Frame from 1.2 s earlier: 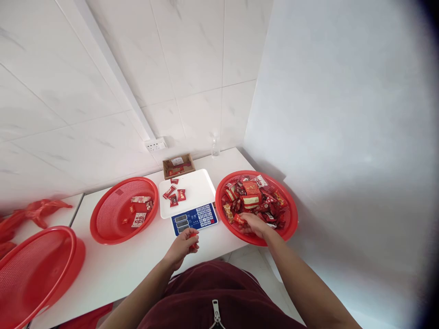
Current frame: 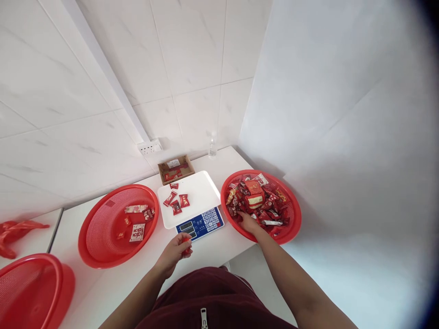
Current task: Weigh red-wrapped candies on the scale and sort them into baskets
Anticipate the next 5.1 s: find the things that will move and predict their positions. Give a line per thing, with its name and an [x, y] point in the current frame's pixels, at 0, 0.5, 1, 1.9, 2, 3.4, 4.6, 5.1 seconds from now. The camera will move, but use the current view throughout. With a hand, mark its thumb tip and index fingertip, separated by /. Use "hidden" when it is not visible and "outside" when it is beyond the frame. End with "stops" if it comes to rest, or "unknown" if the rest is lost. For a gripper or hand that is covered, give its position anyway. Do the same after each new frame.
red plastic basket: [119, 225] [119, 225] [119, 225] [119, 225] [119, 225] [103, 292] outside outside
red plastic basket: [29, 294] [29, 294] [29, 294] [29, 294] [29, 294] outside [102, 216] [111, 215]
left hand: [195, 240]/[192, 239] [187, 229]/[184, 223] [184, 204]/[175, 191] [187, 207]/[185, 196] [187, 206]/[182, 193] [51, 266]/[61, 275] [87, 249]/[84, 242] [144, 224]/[143, 218]
right hand: [239, 222]/[235, 211] [240, 221]/[238, 222] stops

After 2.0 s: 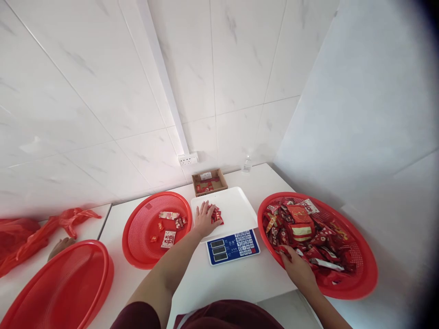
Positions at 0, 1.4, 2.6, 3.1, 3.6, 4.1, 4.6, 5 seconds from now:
red plastic basket: [157, 229] [140, 290] [66, 306] stops
red plastic basket: [59, 286] [37, 316] [143, 216] [152, 216] [158, 215] stops
handful of red candies: [215, 216] [215, 216] [215, 216] [215, 216] [212, 216] [211, 212] [188, 212] [169, 213]
left hand: [221, 221]/[215, 206] [104, 252]/[108, 263] [129, 244]/[127, 237] [178, 231]/[176, 225] [225, 227]/[218, 209] [218, 213]/[218, 212] [185, 207]/[182, 202] [222, 217]/[225, 214]

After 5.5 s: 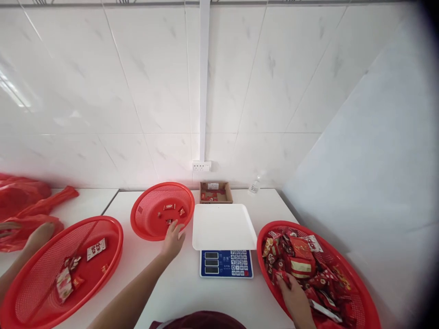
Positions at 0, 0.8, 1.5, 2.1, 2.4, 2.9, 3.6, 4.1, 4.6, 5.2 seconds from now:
dark red candy with white logo: hidden hidden hidden hidden hidden hidden hidden hidden [237, 280] [214, 274]
bunch of red candy packets: hidden hidden hidden hidden [298, 279] [257, 258] [215, 229] stops
left hand: [185, 232]/[186, 226] [216, 231]/[219, 233] [215, 244]/[216, 244] [216, 250]/[217, 250] [244, 257]/[247, 260] [248, 261]/[244, 256] [211, 229]/[208, 218] [223, 237]/[218, 219] [243, 283]/[245, 286] [216, 261]/[214, 262]
right hand: [277, 273]/[277, 272] [256, 258]/[254, 243] [266, 267]/[274, 255] [289, 286]/[280, 267] [304, 288]/[293, 271] [257, 259]/[257, 255] [235, 239]/[235, 234] [273, 279]/[271, 278] [223, 285]/[218, 286] [289, 293]/[286, 276]

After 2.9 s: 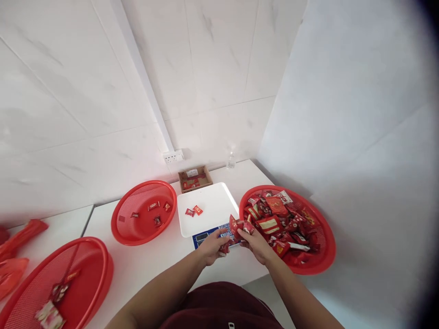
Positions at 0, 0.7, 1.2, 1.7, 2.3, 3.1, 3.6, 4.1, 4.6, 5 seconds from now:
dark red candy with white logo: hidden hidden hidden [222, 254] [199, 257] [199, 258] [198, 258] [198, 262] [198, 261] [195, 249]
bunch of red candy packets: [237, 228] [199, 215] stops
left hand: [230, 233]/[228, 230] [194, 217]/[190, 207] [208, 219]/[201, 205] [226, 254]/[230, 255] [200, 244]/[200, 245] [202, 244]/[202, 245] [202, 245]/[202, 246] [200, 248]/[200, 249] [201, 248]/[201, 249] [198, 240]/[195, 236]
right hand: [237, 229]/[238, 226] [216, 218]/[217, 213] [253, 240]/[253, 239] [210, 263]/[207, 264] [270, 245]/[267, 233] unknown

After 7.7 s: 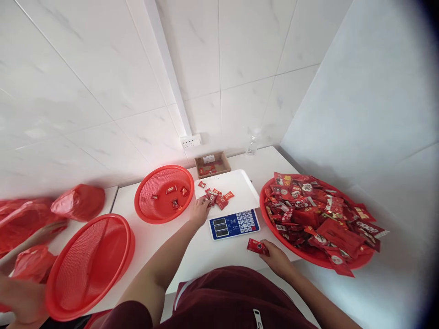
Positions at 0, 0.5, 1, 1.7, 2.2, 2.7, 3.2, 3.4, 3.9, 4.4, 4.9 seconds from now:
red plastic basket: [164, 194] [164, 194] [164, 194] [164, 194] [164, 194] [164, 194] [168, 195] [165, 196] [160, 206] stops
flat red snack packet: [257, 247] [265, 241] [286, 229] hidden hidden hidden hidden hidden hidden hidden hidden
left hand: [210, 207]/[211, 201] [224, 203]/[214, 187] [229, 212]/[227, 194] [214, 206]/[207, 192] [219, 210]/[213, 195] [231, 202]/[223, 189] [204, 200]/[195, 192] [184, 209]/[181, 206] [157, 228]/[156, 233] [174, 233]/[176, 230] [188, 229]/[191, 227]
right hand: [262, 255]/[258, 249] [266, 247]/[264, 240] [283, 228]/[290, 214] [279, 233]/[280, 223] [279, 233]/[280, 224] [279, 236]/[278, 225] [281, 241]/[276, 228] [281, 241]/[278, 228] [280, 240]/[276, 228] [269, 234]/[272, 223] [272, 227]/[276, 232]

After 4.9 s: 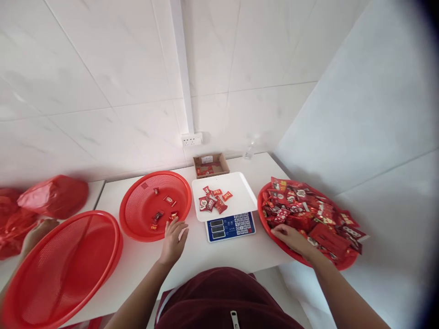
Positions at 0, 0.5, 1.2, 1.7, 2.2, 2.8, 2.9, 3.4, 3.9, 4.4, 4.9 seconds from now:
red plastic basket: [62, 269] [62, 269] [62, 269] [62, 269] [62, 269] [61, 269] [65, 249] [148, 195] [155, 198] stops
red plastic basket: [155, 206] [155, 206] [155, 206] [155, 206] [155, 206] [155, 225] [153, 240] [75, 287] [79, 259] stops
bunch of red candy packets: [215, 200] [215, 200] [215, 200] [215, 200] [215, 200] [215, 200] [215, 200] [215, 200] [215, 200] [219, 197] [204, 184]
red candy with white label: hidden [281, 225] [230, 249] [242, 233] [275, 227] stops
left hand: [186, 229]/[188, 227] [203, 239]/[207, 238] [231, 252]/[227, 256] [219, 225]/[220, 221] [214, 219]/[211, 205] [41, 237]/[43, 225] [31, 253]/[39, 234] [132, 216]/[128, 210] [189, 210]/[187, 195] [231, 204]/[225, 194] [208, 181]/[207, 185]
right hand: [271, 230]/[274, 234] [279, 224]/[279, 216] [232, 248]/[234, 254] [246, 232]/[245, 235] [280, 228]/[279, 231] [280, 227]/[279, 231] [280, 227]/[279, 231] [279, 227]/[279, 232] [279, 227]/[278, 231] stops

